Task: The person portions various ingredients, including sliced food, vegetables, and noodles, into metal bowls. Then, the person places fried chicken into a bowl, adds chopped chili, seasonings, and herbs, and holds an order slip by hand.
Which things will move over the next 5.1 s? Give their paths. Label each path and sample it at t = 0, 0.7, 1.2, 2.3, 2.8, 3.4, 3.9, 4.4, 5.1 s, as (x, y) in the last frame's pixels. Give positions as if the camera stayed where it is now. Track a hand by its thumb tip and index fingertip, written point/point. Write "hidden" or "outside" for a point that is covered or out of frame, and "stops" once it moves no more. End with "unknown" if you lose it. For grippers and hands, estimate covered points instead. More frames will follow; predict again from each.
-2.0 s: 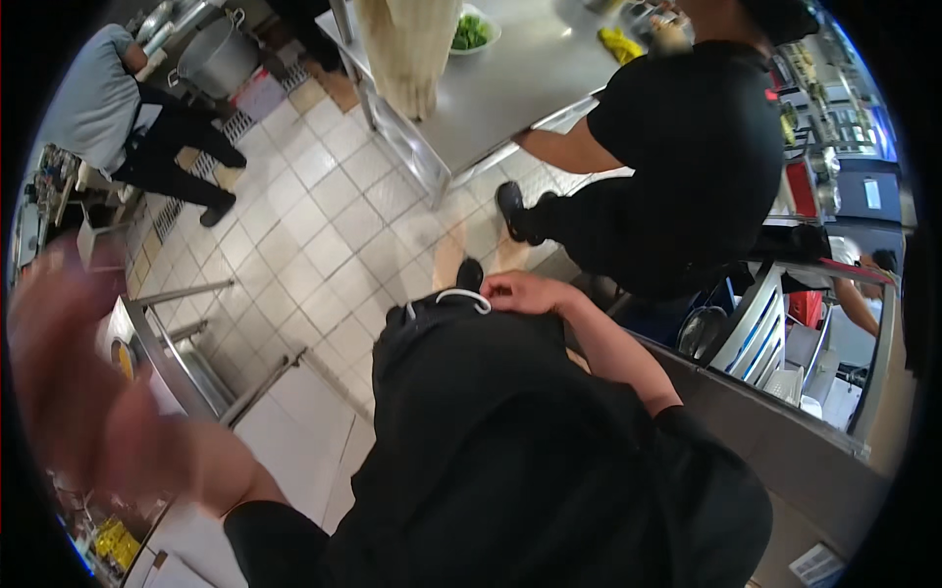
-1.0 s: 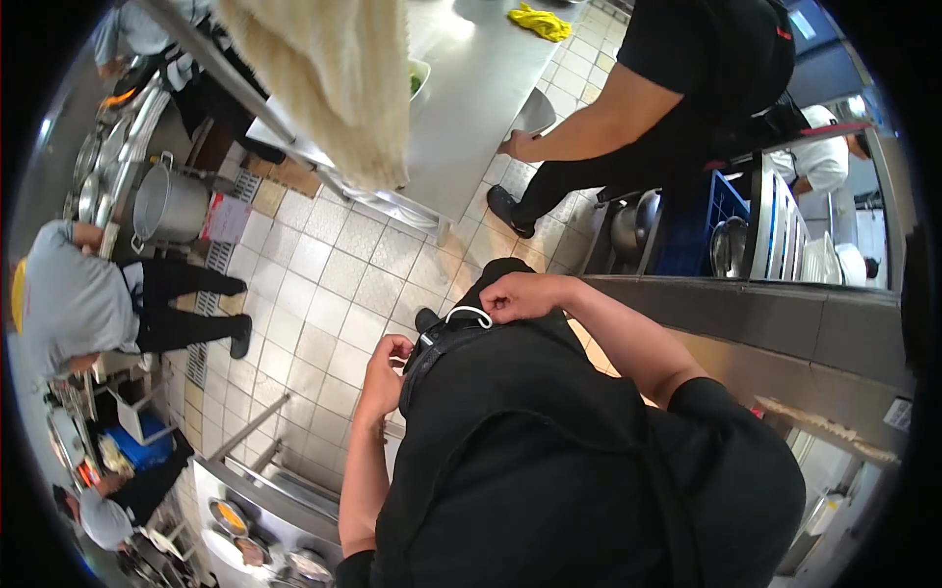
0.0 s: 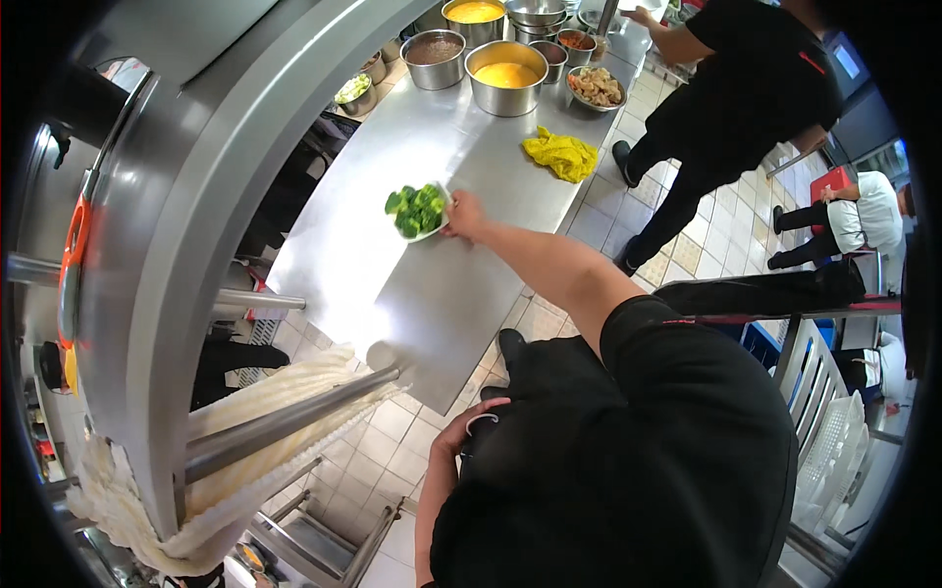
white dish of broccoli: (418, 210) (404, 153) stops
small steel bowl: hidden (336, 264) (337, 261) (529, 14) stops
left hand: (487, 405)/(506, 401) (517, 426)/(518, 417) (500, 439)/(497, 430) (567, 333)/(557, 330) (560, 316)/(548, 310) (539, 212)/(532, 207) outside outside outside
right hand: (448, 205)/(444, 206) (405, 183)/(418, 193) (364, 264)/(368, 265) outside/(552, 4) (635, 93)/(636, 99) (632, 77)/(627, 81) (686, 92)/(680, 96) (711, 74)/(706, 76) outside

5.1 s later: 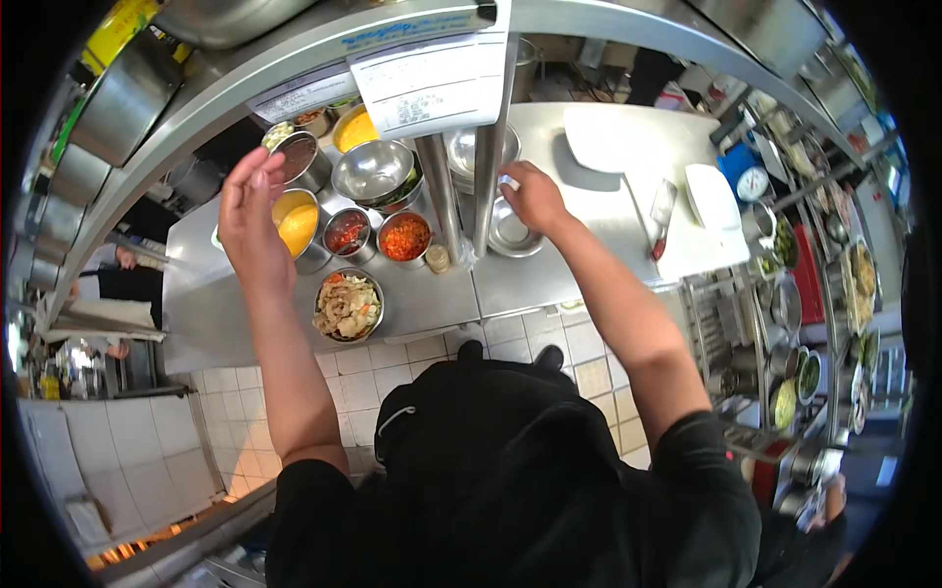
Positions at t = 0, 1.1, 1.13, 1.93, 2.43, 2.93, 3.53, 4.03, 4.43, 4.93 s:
steel mixing bowl: (483, 151) (568, 293) (569, 296) (537, 355) (523, 352) (575, 244) (732, 139) (603, 195) (618, 173) (607, 193)
handful of white food strips: hidden hidden hidden hidden hidden hidden (804, 179) (569, 242) (582, 230) (565, 235)
left hand: (253, 174)/(257, 153) (562, 305)/(534, 284) (567, 304)/(537, 282) (520, 411)/(491, 381) (499, 412)/(460, 375) (494, 364)/(458, 300) (645, 280)/(568, 162) (499, 302)/(485, 260) (505, 254)/(464, 235) (511, 270)/(503, 224)
right hand: (504, 184)/(501, 177) (601, 275)/(599, 281) (596, 282)/(596, 285) unknown

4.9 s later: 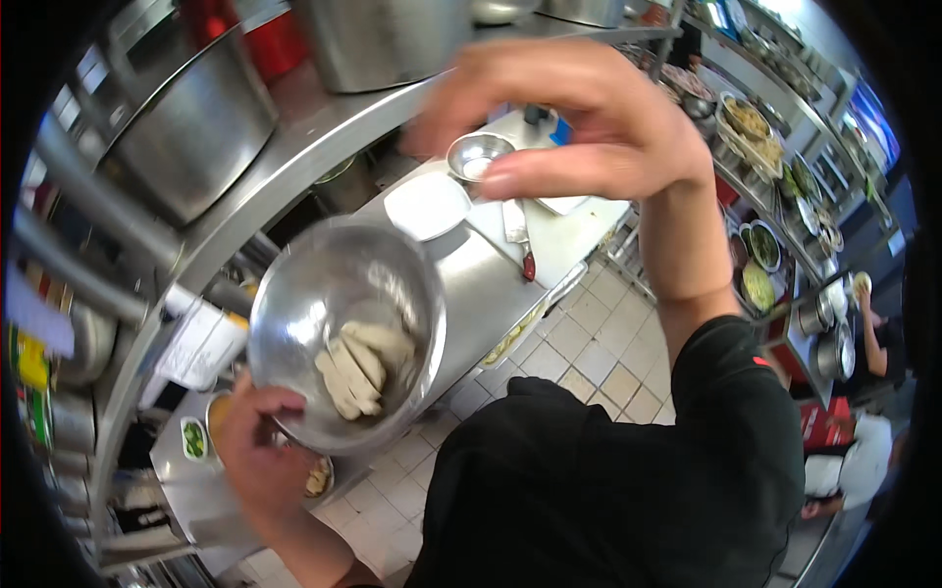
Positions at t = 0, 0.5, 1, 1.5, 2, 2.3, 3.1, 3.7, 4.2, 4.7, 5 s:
steel mixing bowl: (347, 334) (464, 313) (481, 283) (481, 283) (481, 283) (481, 283) (481, 283) (481, 283) (467, 295) (484, 320) (541, 209)
white square plate: (562, 200) (560, 183) (562, 187) (540, 135) (499, 149) stops
perforated steel colander: (480, 156) (480, 156) (480, 156) (467, 135) (465, 166) (575, 201) (843, 323) (834, 314) hidden hidden hidden
handful of white food strips: (350, 376) (468, 329) (476, 289) (476, 289) (476, 289) (476, 289) (476, 289) (476, 289) (468, 296) (491, 323) (550, 215)
left hand: (324, 425)/(293, 402) (465, 362)/(456, 348) (484, 231)/(458, 213) (472, 165)/(466, 174) (467, 226)/(457, 220) (543, 254)/(541, 241) (660, 295)/(651, 253) (564, 353)/(529, 346) (482, 331)/(467, 325) (483, 396)/(466, 380) (511, 340)/(488, 305)
right hand: (489, 192)/(453, 142) (567, 201)/(564, 219) (578, 211)/(574, 214) (552, 158)/(548, 163) (510, 167)/(510, 177) (609, 211)/(594, 217) (836, 334)/(834, 339) (820, 319)/(819, 322) (715, 20)/outside unknown

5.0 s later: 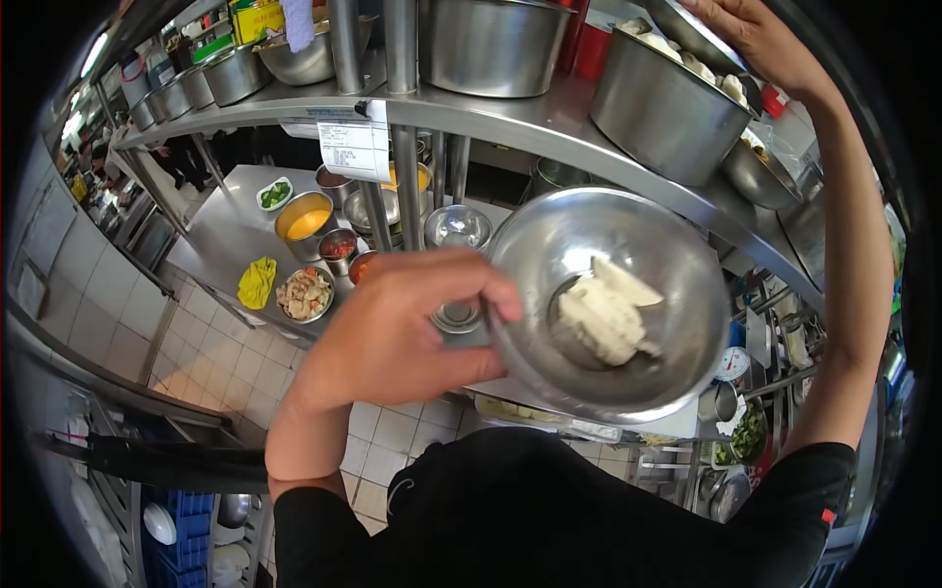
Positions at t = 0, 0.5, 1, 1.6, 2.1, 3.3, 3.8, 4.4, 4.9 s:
steel mixing bowl: (606, 304) (745, 225) (660, 333) (640, 354) (637, 341) (655, 327) (592, 346) (697, 420) (750, 427)
handful of white food strips: (606, 313) (743, 246) (657, 348) (642, 355) (637, 349) (657, 341) (594, 353) (694, 425) (747, 431)
round white food slices: hidden hidden (608, 321) (592, 336) (585, 329) (614, 318) (561, 340) (670, 418) (724, 426)
orange-brown food pieces: hidden hidden hidden hidden hidden (790, 156) (582, 345) (679, 416) (730, 426)
left hand: (496, 352)/(509, 310) (674, 281)/(675, 230) (564, 383)/(573, 328) (537, 395)/(555, 350) (528, 379)/(550, 342) (568, 356)/(581, 319) (522, 364)/(535, 344) (651, 441)/(660, 426) (712, 450)/(724, 434)

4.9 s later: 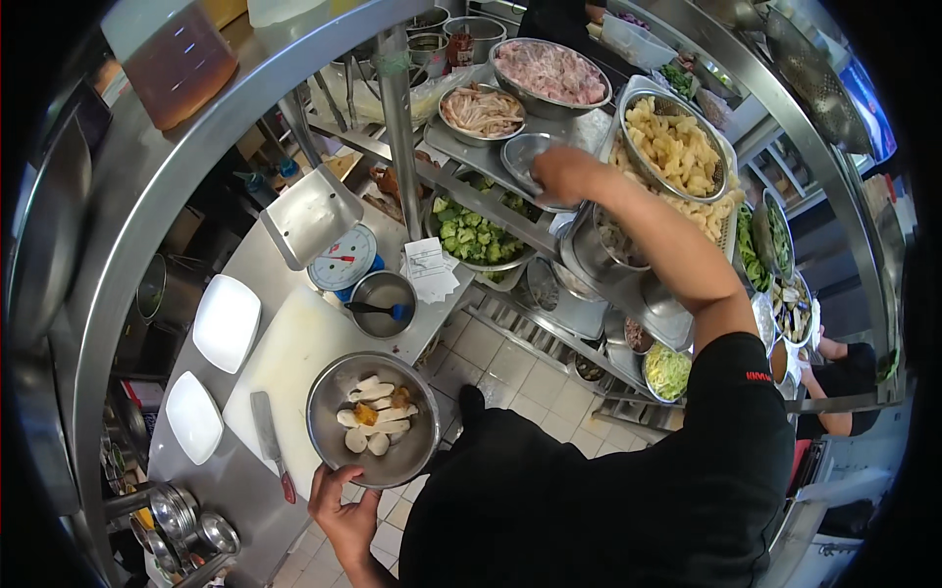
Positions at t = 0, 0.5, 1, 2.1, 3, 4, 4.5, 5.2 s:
steel mixing bowl: (372, 420) (438, 351) (456, 248) (511, 200) (557, 308) (447, 391) (309, 584) outside
handful of white food strips: (383, 415) (447, 352) (466, 260) hidden hidden hidden hidden hidden
round white food slices: (358, 437) (411, 370) (435, 269) hidden hidden hidden hidden hidden
orange-brown food pieces: (371, 412) (432, 345) (454, 247) hidden hidden hidden hidden hidden
handful of pale meat strips: hidden (464, 117) (466, 117) (505, 203) (553, 313) (433, 397) (311, 587) outside
raw peeled shrimp: hidden hidden hidden hidden (657, 214) (442, 361) (313, 560) outside
left hand: (375, 483)/(356, 469) (413, 424)/(402, 402) (431, 311)/(422, 288) (478, 248)/(470, 228) (498, 355)/(503, 336) (428, 436)/(420, 417) (354, 583)/(340, 584) outside
right hand: (544, 185)/(554, 177) (477, 139)/(453, 107) (469, 126)/(466, 115) (519, 144)/(504, 140) (652, 210)/(646, 207) (463, 351)/(451, 335) (346, 460)/(353, 461) (289, 575)/(292, 572)

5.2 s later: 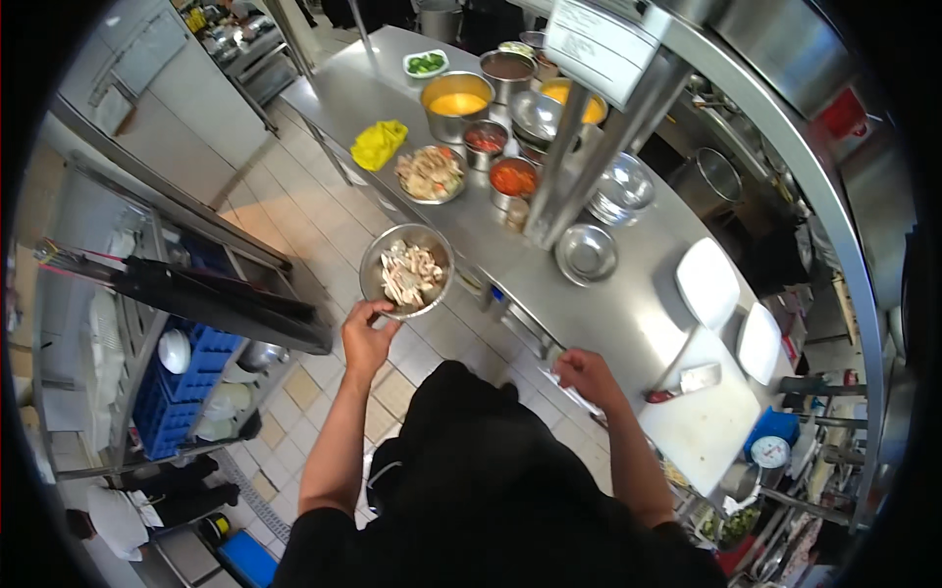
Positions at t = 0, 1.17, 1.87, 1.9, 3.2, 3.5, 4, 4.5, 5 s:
steel mixing bowl: (406, 270) (345, 105) (345, 105) (345, 105) hidden hidden hidden hidden hidden
steel mixing bowl: (620, 187) (620, 187) (645, 263) (633, 293) (561, 371) (586, 370) (577, 361) (586, 366) (577, 367)
handful of pale meat strips: (408, 273) (345, 106) (345, 106) (345, 106) hidden hidden hidden hidden hidden
bunch of chopped cabbage leaves: hidden hidden hidden hidden (621, 362) (594, 366) (576, 362) (586, 366) (570, 363)
left hand: (397, 320)/(389, 307) (328, 140)/(308, 124) (420, 297)/(424, 292) (453, 318)/(459, 315) (554, 376)/(546, 378) (580, 374)/(572, 375) (565, 368)/(556, 372) (573, 372)/(565, 376) (565, 376)/(557, 378)
right hand: (557, 364)/(557, 366) (626, 251)/(636, 243) (641, 312)/(653, 306) (620, 351)/(636, 342) (624, 367)/(635, 347) (589, 372)/(597, 353) (618, 387)/(626, 374) (603, 371)/(607, 362) (572, 367)/(578, 355)

